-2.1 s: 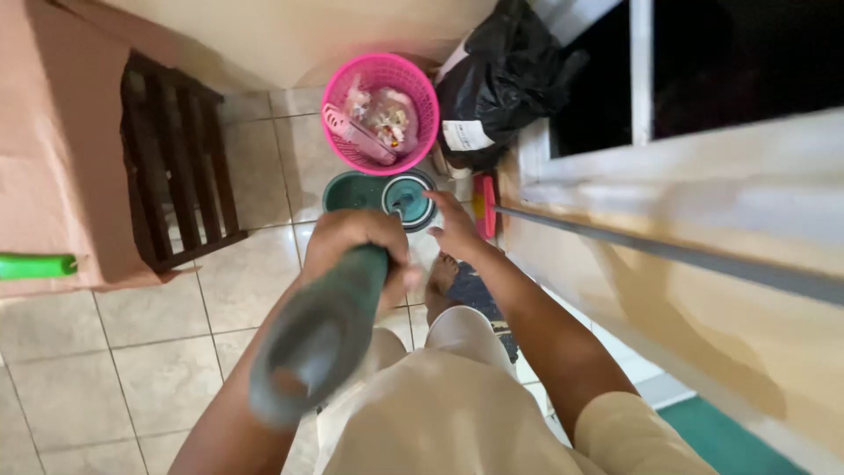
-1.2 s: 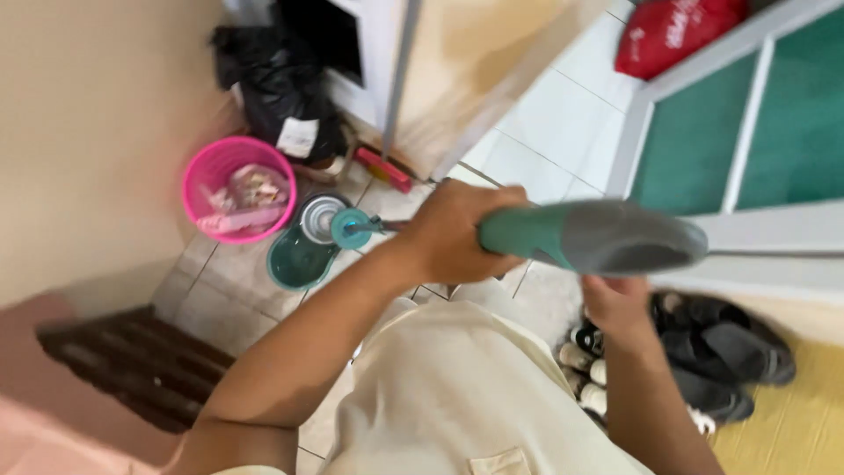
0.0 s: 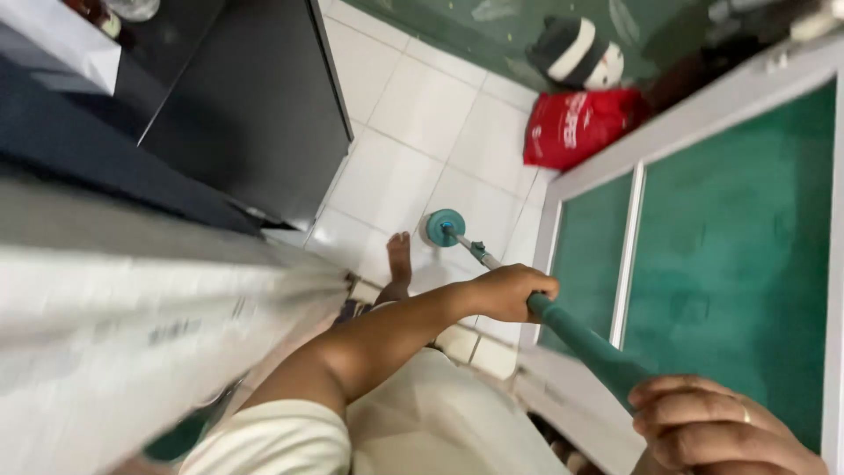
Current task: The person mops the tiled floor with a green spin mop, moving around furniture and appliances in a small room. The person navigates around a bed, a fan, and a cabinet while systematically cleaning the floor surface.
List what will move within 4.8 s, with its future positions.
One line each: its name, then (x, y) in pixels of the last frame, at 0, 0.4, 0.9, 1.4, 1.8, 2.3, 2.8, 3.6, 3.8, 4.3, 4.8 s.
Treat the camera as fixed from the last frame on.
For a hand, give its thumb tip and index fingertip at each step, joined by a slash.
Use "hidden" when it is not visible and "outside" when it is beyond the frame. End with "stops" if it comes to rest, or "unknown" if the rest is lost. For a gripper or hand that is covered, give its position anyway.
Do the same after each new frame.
green spin mop: (543, 309) (537, 49) outside outside outside outside outside outside outside outside outside
left hand: (542, 317)/(536, 305) (537, 108)/(532, 105) outside outside outside outside outside outside outside outside outside
right hand: (699, 421)/(655, 390) (678, 23)/(658, 32) outside outside outside outside outside outside outside outside outside

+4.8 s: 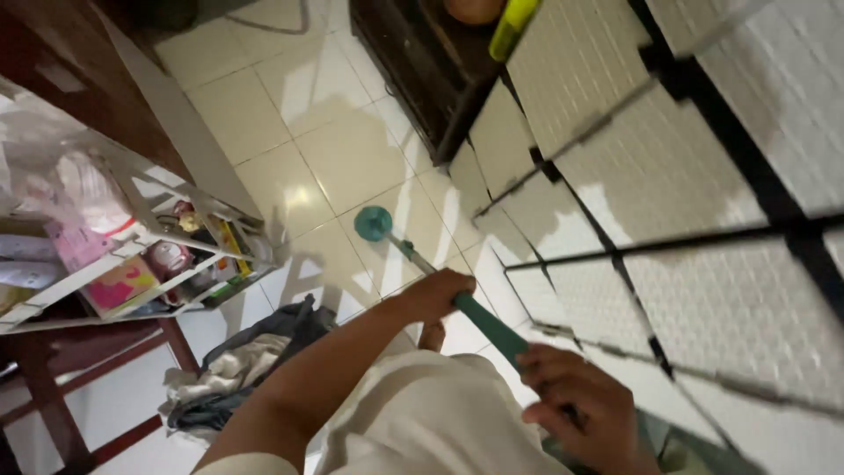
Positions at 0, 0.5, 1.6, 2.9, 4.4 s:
green spin mop: (464, 301) (390, 76) outside outside outside
left hand: (458, 300)/(461, 304) (395, 114)/(404, 108) outside outside outside
right hand: (521, 414)/(539, 408) (427, 80)/(435, 78) outside outside outside

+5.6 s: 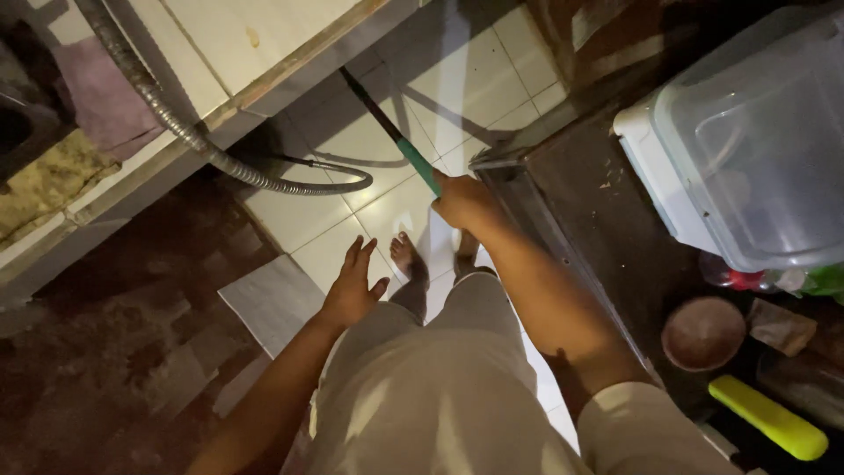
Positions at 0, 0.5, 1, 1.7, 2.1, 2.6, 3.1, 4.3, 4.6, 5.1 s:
green spin mop: (396, 136) (391, 156) (361, 162) (393, 150) (481, 140) (504, 133) (530, 71) (556, 90) (511, 108) (501, 132)
left hand: (383, 278)/(374, 239) (372, 281)/(361, 244) (382, 269)/(370, 230) (434, 187)/(433, 176) (517, 196)/(530, 187) (525, 188)/(534, 177) (523, 146)/(540, 133) (535, 173)/(552, 163) (505, 190)/(504, 185) (501, 214)/(505, 209)
right hand: (440, 204)/(434, 179) (455, 226)/(435, 192) (423, 223)/(411, 197) (463, 207)/(455, 185) (552, 207)/(553, 198) (559, 208)/(561, 196) (548, 149)/(558, 155) (551, 165)/(557, 162) (502, 210)/(513, 195) (515, 230)/(518, 230)

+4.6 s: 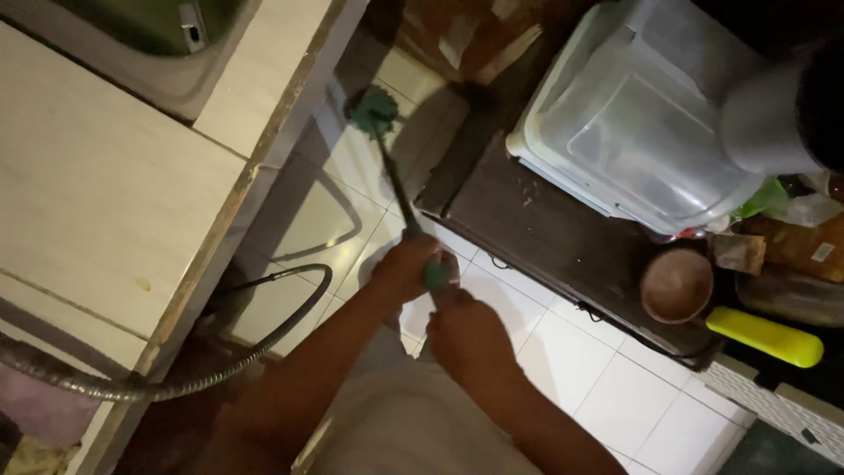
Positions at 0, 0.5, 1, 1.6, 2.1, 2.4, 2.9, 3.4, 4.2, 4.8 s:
green spin mop: (406, 211) (412, 224) (438, 212) (419, 246) (417, 243) (408, 249) (419, 245) (412, 259) (424, 258) (429, 261)
left hand: (438, 273)/(436, 269) (450, 283)/(450, 279) (447, 265)/(450, 258) (441, 308)/(446, 301) (454, 285)/(461, 265) (445, 296)/(452, 270) (458, 283)/(462, 264) (451, 290)/(449, 285) (447, 295)/(458, 283) (454, 290)/(460, 283)
right hand: (435, 318)/(440, 294) (459, 317)/(463, 313) (418, 312)/(430, 294) (409, 365)/(413, 353) (423, 325)/(425, 328) (408, 341)/(413, 342) (429, 340)/(438, 336) (433, 355)/(439, 355) (446, 362)/(451, 365) (453, 368)/(464, 367)

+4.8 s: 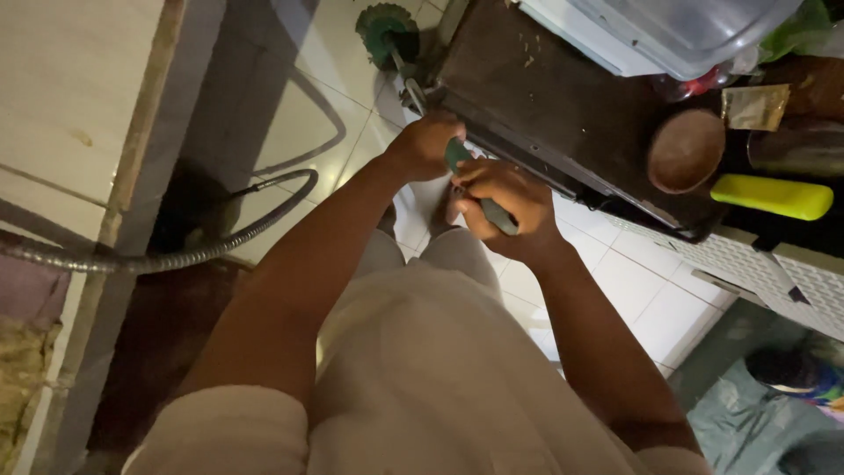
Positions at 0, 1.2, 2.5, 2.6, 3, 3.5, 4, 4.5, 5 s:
green spin mop: (422, 106) (421, 135) (434, 152) (438, 163) (403, 213) (355, 305) (325, 321) (366, 283) (400, 237)
left hand: (451, 158)/(457, 149) (440, 160)/(446, 145) (483, 167)/(482, 156) (495, 177)/(495, 165) (475, 210)/(474, 201) (417, 281)/(417, 274) (389, 299)/(381, 294) (430, 272)/(432, 262) (465, 241)/(457, 229)
right hand: (456, 201)/(469, 202) (502, 239)/(485, 209) (556, 208)/(544, 223) (569, 229)/(555, 238) (510, 305)/(510, 310) (441, 394)/(452, 394) (404, 398)/(411, 395) (474, 317)/(464, 293) (512, 323)/(503, 285)

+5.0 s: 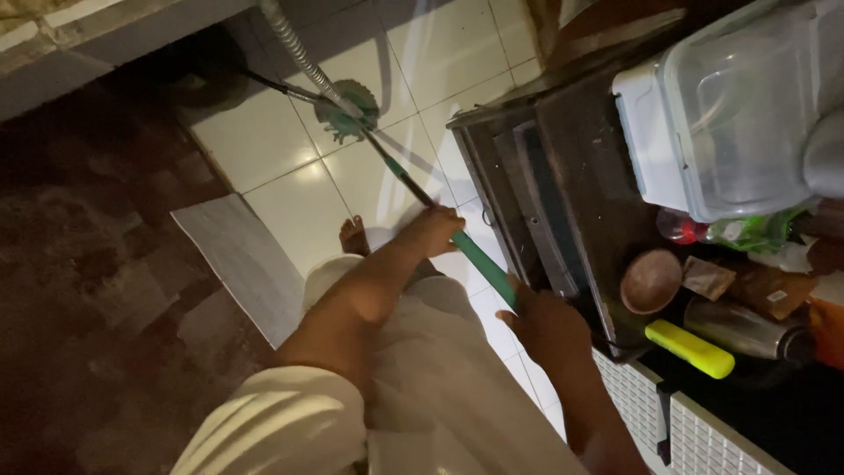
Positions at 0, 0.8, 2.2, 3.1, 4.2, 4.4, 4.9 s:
green spin mop: (425, 199) (329, 225) (472, 237) (440, 265) (493, 283) (437, 302) (383, 347)
left hand: (459, 248)/(459, 233) (374, 265)/(370, 246) (498, 275)/(498, 261) (481, 298)/(473, 284) (512, 300)/(510, 292) (464, 315)/(459, 309) (419, 338)/(412, 336)
right hand: (505, 313)/(512, 278) (416, 315)/(417, 296) (545, 338)/(553, 319) (534, 348)/(526, 322) (571, 378)/(579, 371) (501, 402)/(502, 386) (461, 436)/(453, 422)

